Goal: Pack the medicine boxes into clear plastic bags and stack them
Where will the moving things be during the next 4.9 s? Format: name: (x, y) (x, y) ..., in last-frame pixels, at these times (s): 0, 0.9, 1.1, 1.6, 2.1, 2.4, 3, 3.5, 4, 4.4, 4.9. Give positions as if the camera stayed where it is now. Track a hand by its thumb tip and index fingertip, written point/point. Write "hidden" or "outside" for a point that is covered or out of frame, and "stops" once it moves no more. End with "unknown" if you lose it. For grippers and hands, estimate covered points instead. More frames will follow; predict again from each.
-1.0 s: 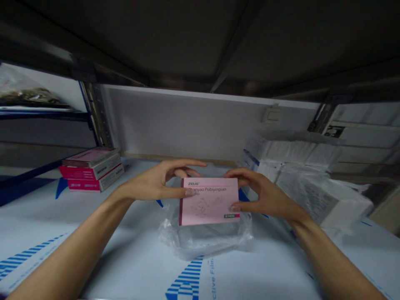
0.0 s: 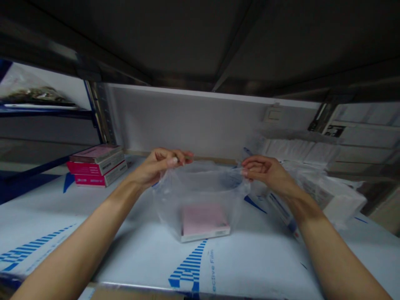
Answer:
pink medicine box: (204, 221) (196, 221) (196, 222) (195, 221) (198, 218) (204, 227) (212, 221) (239, 220) (233, 225) (232, 224) (233, 220)
clear plastic bag: (200, 200) (199, 203) (200, 208) (195, 212) (197, 210) (205, 216) (215, 212) (237, 215) (233, 226) (232, 225) (232, 216)
left hand: (180, 165)/(170, 174) (187, 165)/(201, 162) (212, 185)/(214, 179) (209, 168)/(205, 192) (213, 185)/(208, 176) (206, 187)/(210, 189) (219, 198)/(222, 197) (224, 210)/(221, 218) (220, 214)/(214, 219) (219, 214)/(209, 218) (218, 228)/(199, 222)
right hand: (240, 175)/(240, 167) (228, 162)/(229, 156) (210, 171)/(209, 163) (208, 178)/(208, 174) (209, 192)/(210, 178) (212, 193)/(204, 175) (224, 171)/(224, 171) (229, 176)/(226, 179) (210, 197)/(213, 199) (213, 198)/(214, 201) (234, 192)/(234, 200)

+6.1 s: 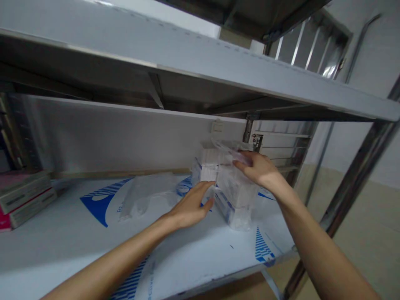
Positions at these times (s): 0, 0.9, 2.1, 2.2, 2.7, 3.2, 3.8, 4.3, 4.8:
pink medicine box: (241, 165) (241, 174) stops
clear plastic bag: (236, 159) (235, 170) (229, 174) stops
clear plastic bag: (150, 194) (150, 194) (157, 191) (157, 191) (157, 193) (160, 193) (160, 195) (162, 197) (159, 198)
left hand: (213, 199)/(216, 183) (176, 195)/(182, 193) (134, 194)/(146, 189) (130, 198)/(147, 189) (132, 196)/(147, 181) (140, 197)/(146, 198) (131, 197)/(149, 184) (138, 198)/(150, 185) (133, 196)/(147, 185)
right hand: (234, 163)/(235, 154) (197, 166)/(195, 171) (182, 190)/(173, 191) (184, 191)/(172, 190) (182, 198)/(168, 197) (178, 196)/(174, 198) (183, 198)/(172, 193) (179, 197)/(175, 189) (172, 203)/(170, 195)

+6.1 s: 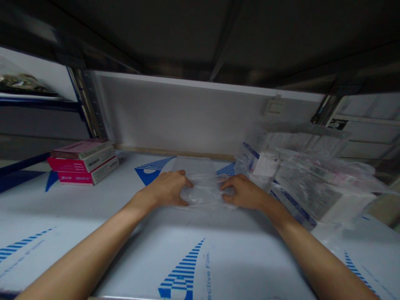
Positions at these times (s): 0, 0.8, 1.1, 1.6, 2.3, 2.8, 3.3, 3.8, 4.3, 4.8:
pink medicine box: (82, 150) (82, 150) (82, 150) (81, 148) (157, 151) (207, 171) (212, 170) (206, 183) (210, 195) (203, 200)
clear plastic bag: (205, 191) (202, 206) (197, 208) stops
left hand: (187, 204)/(194, 188) (196, 183)/(199, 186) (166, 173)/(173, 181) (88, 161)/(92, 154) (133, 152)/(134, 145) (194, 159)/(179, 163) (186, 172)/(193, 162) (185, 172)/(190, 140) (190, 196)/(201, 174) (191, 190)/(190, 192)
right hand: (225, 196)/(219, 192) (218, 192)/(220, 191) (206, 190)/(207, 194) (125, 187)/(121, 195) (174, 164)/(175, 158) (221, 172)/(222, 161) (236, 176)/(232, 172) (225, 182)/(221, 166) (226, 193)/(223, 176) (216, 197)/(212, 189)

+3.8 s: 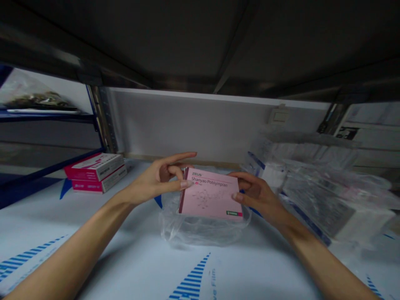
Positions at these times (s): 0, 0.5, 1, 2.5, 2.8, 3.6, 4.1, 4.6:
pink medicine box: (212, 194) (215, 206) (208, 211) (205, 219) (206, 221) (206, 220) (214, 234) (235, 231)
clear plastic bag: (204, 223) (204, 223) (200, 218) (205, 208) (207, 213) (207, 210) (218, 226) (233, 224)
left hand: (191, 184)/(196, 152) (196, 208)/(207, 185) (196, 201)/(195, 203) (221, 179)/(211, 201) (220, 178)/(220, 186) (205, 189)/(217, 186) (221, 207)/(228, 205) (231, 221)/(230, 232)
right hand: (231, 194)/(226, 177) (232, 205)/(229, 187) (222, 208)/(217, 200) (211, 178)/(208, 165) (218, 182)/(218, 183) (215, 192)/(213, 169) (221, 180)/(218, 181) (234, 183)/(231, 186)

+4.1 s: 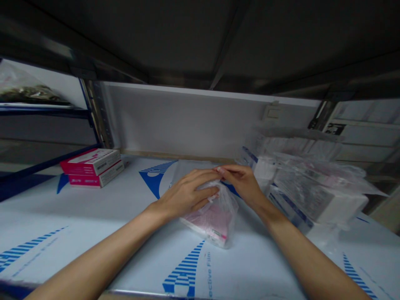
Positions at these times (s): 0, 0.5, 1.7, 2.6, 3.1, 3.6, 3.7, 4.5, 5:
pink medicine box: (209, 221) (228, 219) (221, 215) (339, 194) (321, 160) (320, 166) (312, 163) (322, 163) (322, 163)
clear plastic bag: (212, 213) (227, 212) (221, 210) (357, 183) (315, 152) (315, 161) (306, 159) (317, 157) (317, 157)
clear plastic bag: hidden (196, 179) (196, 179) (196, 179) (196, 179) (196, 179) (196, 179) (202, 181) (203, 185)
left hand: (215, 196)/(222, 195) (224, 208)/(224, 218) (218, 193)/(208, 209) (268, 193)/(269, 191) (343, 191)/(306, 170) (338, 191)/(305, 173) (328, 192)/(300, 174) (197, 189)/(198, 181) (189, 187)/(195, 189)
right hand: (216, 171)/(213, 173) (229, 176)/(226, 179) (216, 186)/(221, 193) (386, 193)/(331, 170) (317, 147)/(313, 141) (305, 159)/(307, 153) (304, 153)/(310, 146) (219, 189)/(217, 187) (218, 192)/(216, 188)

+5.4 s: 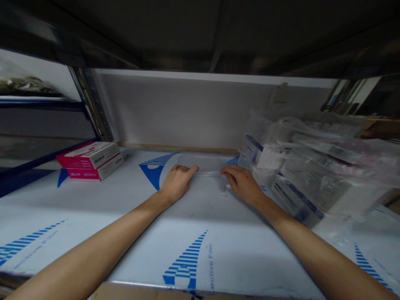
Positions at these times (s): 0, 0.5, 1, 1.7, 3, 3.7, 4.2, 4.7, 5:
clear plastic bag: (206, 174) (207, 175) (209, 176) (209, 174) (206, 173) (207, 174) (209, 177) (211, 178) (208, 190)
left hand: (188, 176)/(197, 172) (185, 175)/(198, 168) (188, 173)/(200, 164) (190, 173)/(194, 167) (188, 174)/(191, 176) (189, 176)/(194, 174) (187, 174)/(193, 168) (197, 180)/(197, 169) (189, 204)/(197, 183)
right hand: (228, 175)/(220, 176) (230, 178)/(218, 173) (229, 176)/(220, 172) (238, 175)/(224, 163) (224, 176)/(227, 183) (223, 180)/(219, 182) (228, 176)/(223, 171) (229, 184)/(224, 165) (231, 198)/(226, 182)

